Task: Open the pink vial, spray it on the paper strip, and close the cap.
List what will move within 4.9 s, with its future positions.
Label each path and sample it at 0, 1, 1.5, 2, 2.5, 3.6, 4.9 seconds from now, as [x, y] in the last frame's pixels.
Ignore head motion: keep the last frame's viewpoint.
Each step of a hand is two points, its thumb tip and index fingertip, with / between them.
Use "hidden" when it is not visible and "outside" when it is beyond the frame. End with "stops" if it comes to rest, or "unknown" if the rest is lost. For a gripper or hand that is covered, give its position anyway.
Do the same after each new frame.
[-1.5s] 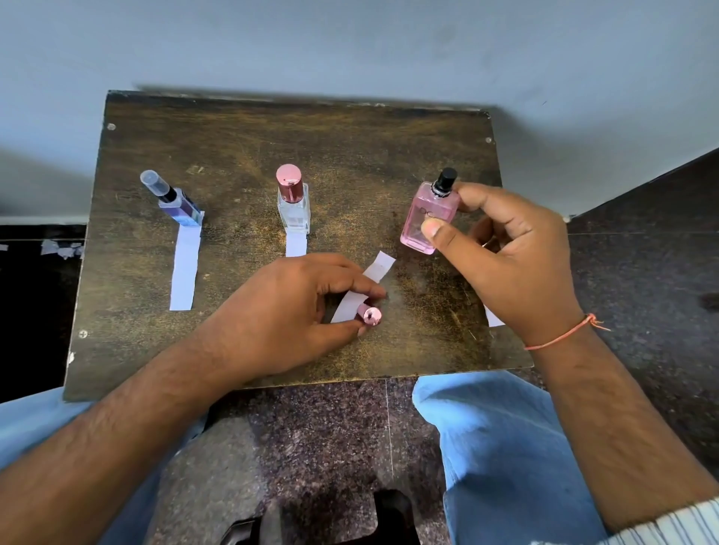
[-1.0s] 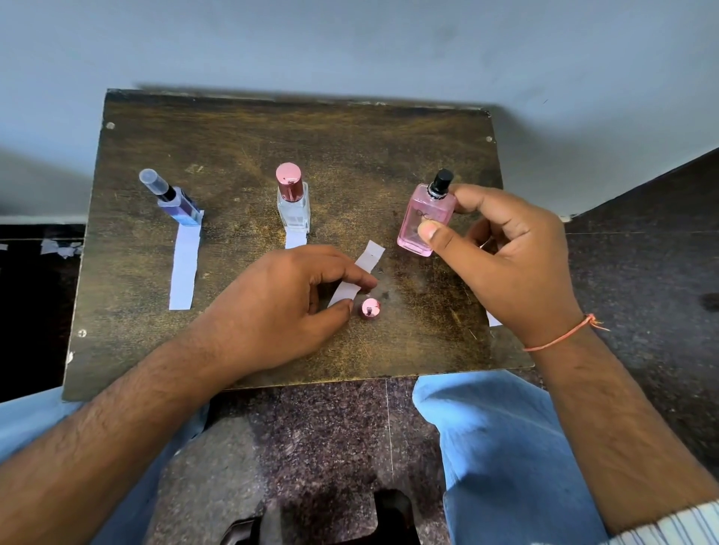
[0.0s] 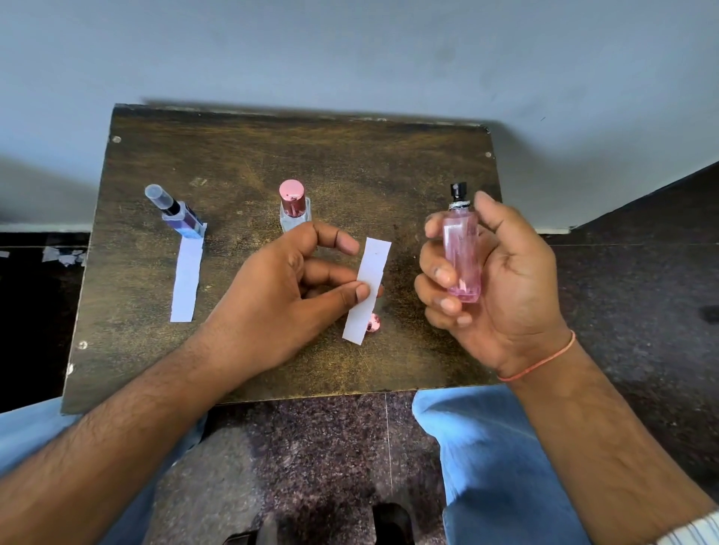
pink glass perfume bottle: [462, 249] [437, 265] [422, 270] [433, 254] [434, 241] [440, 226] [443, 238]
metallic pink bottle cap: [373, 324] [373, 324] [373, 324] [373, 324] [373, 324] [367, 315] [379, 278]
white paper strip: [367, 290] [360, 295] [360, 296] [358, 294] [364, 291] [401, 277] [407, 283]
left hand: [366, 289]/[355, 256] [356, 293]/[369, 258] [359, 290]/[366, 236] [356, 289]/[367, 235] [360, 289]/[366, 232] [374, 328]/[378, 299] [383, 295]/[386, 271]
right hand: [472, 201]/[428, 237] [396, 237]/[391, 287] [400, 233]/[395, 285] [385, 239]/[404, 277] [382, 262]/[402, 254] [406, 241]/[422, 234] [412, 249]/[424, 228]

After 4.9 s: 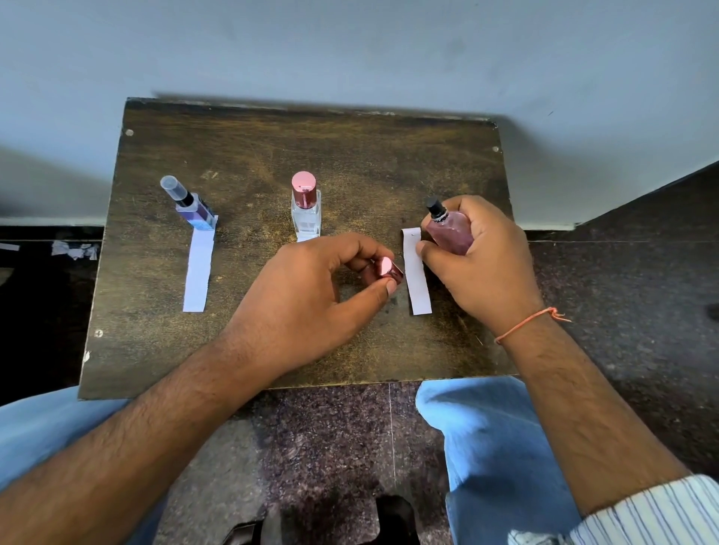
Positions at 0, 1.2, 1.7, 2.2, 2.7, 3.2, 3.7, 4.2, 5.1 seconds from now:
pink glass perfume bottle: [451, 231] [444, 249] [436, 250] [433, 255] [430, 216] [432, 208] [419, 218] stops
metallic pink bottle cap: [389, 269] [389, 241] [400, 240] [398, 247] [423, 188] [450, 185] [437, 194] stops
white paper strip: [417, 271] [417, 271] [417, 271] [417, 271] [417, 271] [411, 267] [410, 275] [410, 275] [432, 264]
white paper strip: [476, 319] [476, 319] [476, 319] [476, 319] [476, 319] [476, 319] [476, 319] [476, 319] [532, 293]
left hand: [392, 286]/[395, 263] [386, 255]/[385, 224] [399, 260]/[397, 235] [396, 266]/[399, 236] [394, 270]/[400, 222] [419, 357]/[438, 291] [415, 374]/[434, 298] [419, 363]/[441, 298] [460, 346]/[474, 310]
right hand: [419, 242]/[432, 221] [421, 256]/[414, 241] [409, 252]/[396, 217] [407, 255]/[392, 224] [411, 236]/[425, 206] [425, 219]/[431, 194] [418, 229]/[416, 199] [429, 241]/[440, 169] [504, 305]/[493, 251]

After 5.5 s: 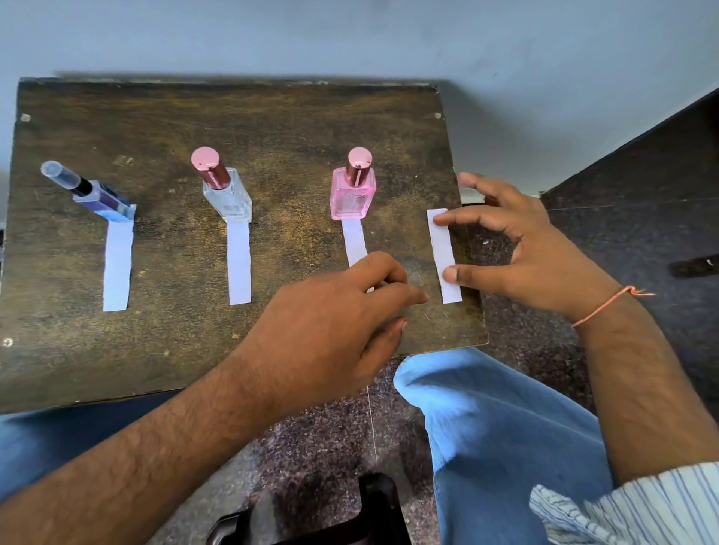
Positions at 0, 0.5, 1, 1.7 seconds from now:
white paper strip: [444, 256] [432, 257] stops
left hand: [405, 322]/[422, 291] [393, 304]/[409, 280] stops
right hand: [447, 280]/[437, 221] [443, 263]/[434, 214] [439, 265]/[426, 224] [445, 263]/[435, 219]

